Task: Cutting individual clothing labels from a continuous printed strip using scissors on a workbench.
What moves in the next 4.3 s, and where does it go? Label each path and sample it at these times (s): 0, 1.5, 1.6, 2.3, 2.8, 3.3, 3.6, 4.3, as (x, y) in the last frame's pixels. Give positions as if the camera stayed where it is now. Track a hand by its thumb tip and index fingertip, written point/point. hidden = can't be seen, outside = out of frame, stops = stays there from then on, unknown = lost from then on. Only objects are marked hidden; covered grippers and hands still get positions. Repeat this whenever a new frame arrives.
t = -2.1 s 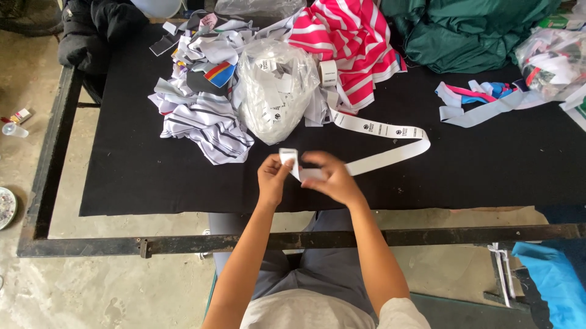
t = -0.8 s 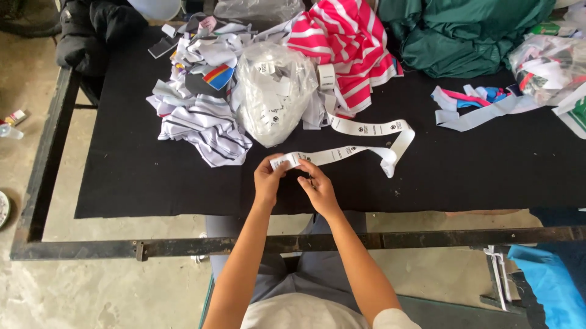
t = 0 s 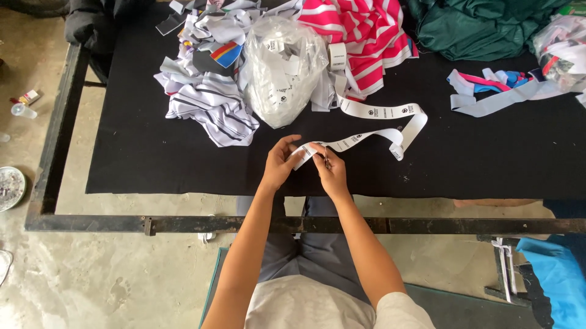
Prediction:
white printed label strip: (392, 136) (382, 139) (382, 139) (375, 135) stops
small black thread snips: (327, 161) (345, 137) (346, 137) (329, 151) (329, 154) (326, 156) (323, 153) (322, 152)
left hand: (304, 154)/(301, 139) (298, 142)/(302, 134) (298, 140)/(301, 131) (295, 151)/(294, 135) (292, 152)/(289, 134) (301, 160)/(302, 143) (303, 161)/(306, 143) (303, 163)/(306, 147)
right hand: (314, 156)/(310, 145) (340, 141)/(342, 135) (342, 139)/(344, 134) (324, 150)/(327, 153) (324, 151)/(330, 155) (322, 154)/(329, 163) stops

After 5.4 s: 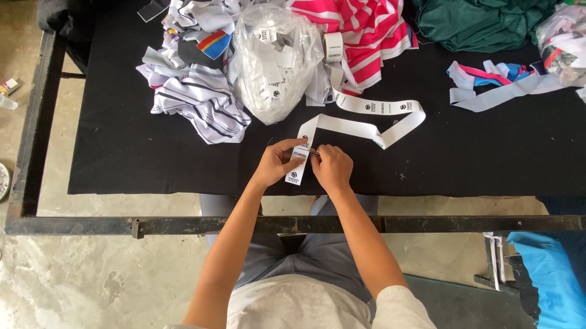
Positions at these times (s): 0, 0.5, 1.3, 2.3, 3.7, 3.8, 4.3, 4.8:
small black thread snips: (314, 153) (313, 153) (313, 152) (312, 152) (310, 152) (310, 152) (329, 147) (325, 156)
right hand: (315, 154)/(321, 162) (316, 156)/(322, 163) (314, 154)/(321, 162) (315, 153)/(321, 163) (315, 157)/(319, 161) (315, 157)/(319, 161) (324, 145)/(328, 156) (310, 154)/(312, 159)

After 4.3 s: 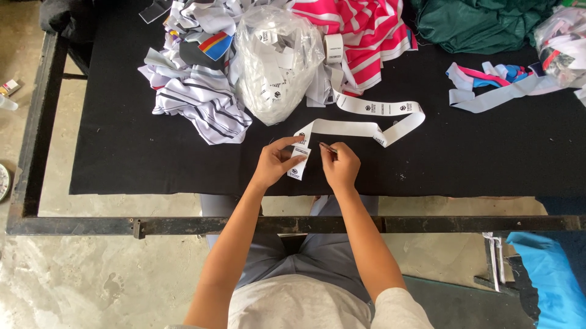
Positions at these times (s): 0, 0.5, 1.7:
right hand: (323, 146)/(328, 156) (310, 155)/(312, 160) (316, 153)/(321, 135)

